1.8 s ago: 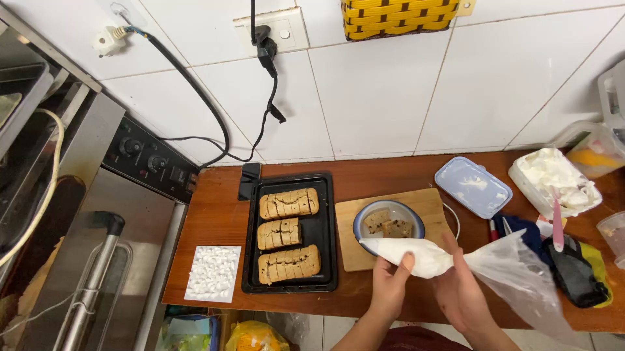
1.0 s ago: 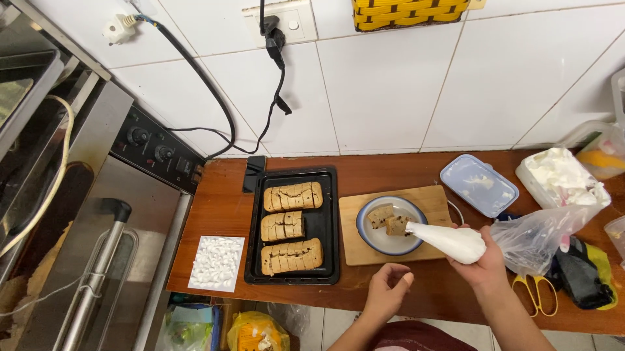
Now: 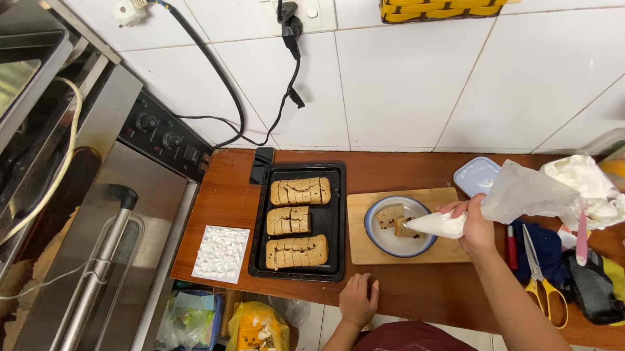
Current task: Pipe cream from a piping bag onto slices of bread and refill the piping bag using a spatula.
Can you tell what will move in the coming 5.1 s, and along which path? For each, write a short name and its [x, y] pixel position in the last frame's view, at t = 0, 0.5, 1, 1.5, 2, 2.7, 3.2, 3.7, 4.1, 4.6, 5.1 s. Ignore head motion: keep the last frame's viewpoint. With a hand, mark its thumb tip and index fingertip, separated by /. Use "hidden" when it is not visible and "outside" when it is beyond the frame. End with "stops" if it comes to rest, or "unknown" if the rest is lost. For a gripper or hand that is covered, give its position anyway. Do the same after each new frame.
clear piping bag of white cream: [466, 222] [459, 221] [455, 219] [454, 222] [456, 224] [464, 232] [491, 230] [480, 237] [475, 236] [507, 234] outside
right hand: [482, 193]/[458, 217] [471, 189]/[451, 214] [463, 188]/[448, 213] [466, 191]/[451, 214] [474, 195]/[457, 216] [492, 205]/[468, 224] [525, 209]/[496, 223] [510, 214]/[483, 227] [503, 216]/[477, 229] [542, 219]/[514, 228] outside

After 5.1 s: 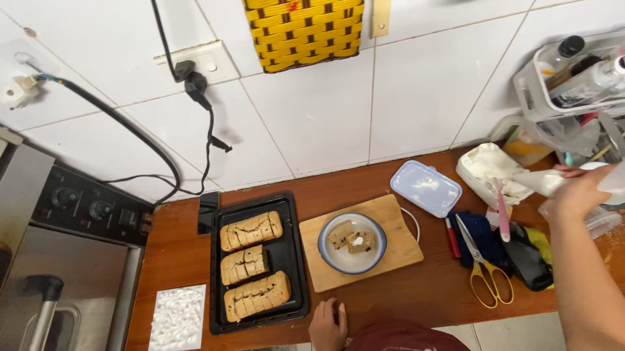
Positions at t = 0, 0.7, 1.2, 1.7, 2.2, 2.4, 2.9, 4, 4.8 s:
clear piping bag of white cream: [561, 182] [559, 187] [542, 217] [397, 225] [380, 222] [378, 223] [382, 225] [400, 235] [401, 232]
right hand: [615, 167]/[590, 170] [577, 170]/[580, 165] [587, 211]/[547, 201] [393, 197]/[387, 220] [376, 196]/[375, 210] [373, 199]/[371, 211] [378, 201]/[377, 217] [408, 204]/[400, 213] [413, 201]/[403, 217]

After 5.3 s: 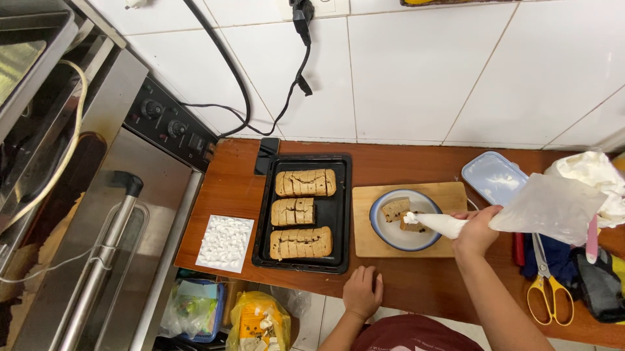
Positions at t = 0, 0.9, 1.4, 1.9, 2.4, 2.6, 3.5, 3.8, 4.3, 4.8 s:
clear piping bag of white cream: [469, 228] [497, 248] [477, 218] [470, 211] [471, 212] [470, 217] [477, 223] [470, 216] [470, 219] [472, 224]
white bowl with blue rim: [406, 220] [408, 221] [406, 224] [405, 229] stops
left hand: [380, 276]/[375, 269] [375, 211]/[368, 209] [382, 238]/[378, 240] [376, 233]/[371, 231] [376, 234]/[371, 229] [376, 234]/[372, 230] [383, 247]/[378, 248] [376, 228]/[373, 227] [379, 231]/[376, 229] [380, 236]/[376, 235]
right hand: [500, 204]/[478, 217] [528, 234]/[498, 235] [503, 193]/[476, 207] [487, 183]/[466, 200] [490, 186]/[469, 202] [492, 192]/[473, 206] [501, 200]/[477, 209] [491, 192]/[471, 203] [492, 197]/[473, 206] [496, 206]/[479, 211]

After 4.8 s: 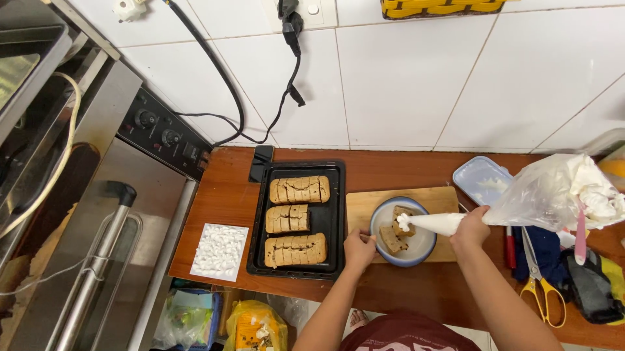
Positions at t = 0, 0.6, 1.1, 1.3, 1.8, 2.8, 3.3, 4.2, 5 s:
clear piping bag of white cream: [465, 222] [467, 207] [470, 214] [463, 215] [453, 211] [458, 215] [458, 219] [483, 221] [480, 223]
white bowl with blue rim: [402, 231] [404, 239] [402, 240] [402, 241] [404, 244] [406, 242] [405, 242] [402, 227] [396, 232]
left hand: [375, 236]/[371, 234] [371, 234]/[369, 237] [373, 237]/[366, 231] [377, 249]/[369, 243] [381, 257]/[372, 252] [384, 255]/[375, 252] [384, 256]/[374, 251] [375, 218]/[376, 210] [376, 247]/[366, 239]
right hand: [488, 204]/[471, 209] [479, 188]/[462, 195] [486, 196]/[470, 203] [478, 194]/[460, 203] [462, 187]/[449, 194] [471, 193]/[457, 198] [473, 198]/[461, 201] [497, 194]/[478, 207] [507, 196]/[480, 213]

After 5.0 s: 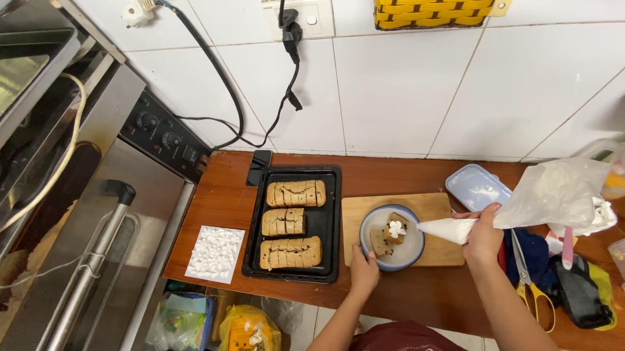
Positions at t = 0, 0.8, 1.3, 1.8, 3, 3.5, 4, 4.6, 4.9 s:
clear piping bag of white cream: [474, 229] [458, 231] [453, 229] [454, 231] [460, 238] [464, 241] [470, 250] [468, 230] [465, 231]
left hand: [371, 251]/[362, 243] [361, 240]/[350, 224] [361, 240]/[351, 221] [361, 242]/[351, 222] [361, 243]/[353, 223] [362, 242]/[354, 224] [369, 249]/[356, 239] [362, 238]/[358, 235] [373, 228]/[372, 223]
right hand: [499, 203]/[473, 219] [474, 204]/[461, 212] [466, 200]/[453, 215] [466, 201]/[454, 214] [483, 213]/[465, 226] [490, 220]/[466, 231] [496, 231]/[481, 232] [491, 208]/[469, 216] [487, 210]/[467, 220]

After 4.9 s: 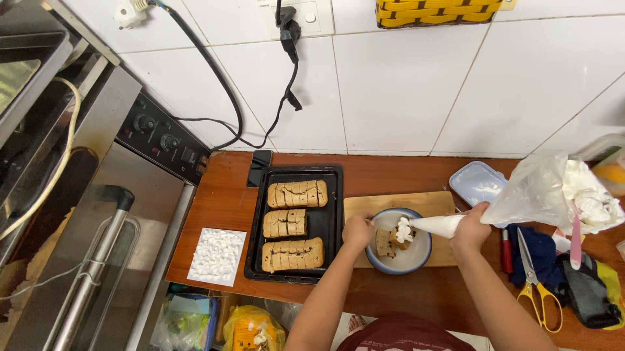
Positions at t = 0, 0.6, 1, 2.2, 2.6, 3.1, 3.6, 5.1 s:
clear piping bag of white cream: [466, 223] [467, 224] [473, 221] [423, 201] [422, 202] [422, 205] [446, 220] [465, 246]
white bowl with blue rim: [398, 241] [402, 240] [402, 242] [415, 241] [414, 241] [412, 236] [416, 229] [419, 232]
left hand: [373, 221]/[372, 217] [375, 225]/[372, 220] [375, 236]/[369, 231] [383, 233]/[380, 229] [383, 234]/[379, 230] [384, 236]/[380, 232] [401, 257]/[400, 247] [386, 236]/[385, 230]
right hand: [487, 202]/[467, 212] [491, 204]/[470, 212] [499, 203]/[477, 210] [427, 176]/[426, 184] [426, 180]/[425, 188] [426, 181]/[424, 186] [457, 192]/[444, 205] [484, 219]/[467, 230]

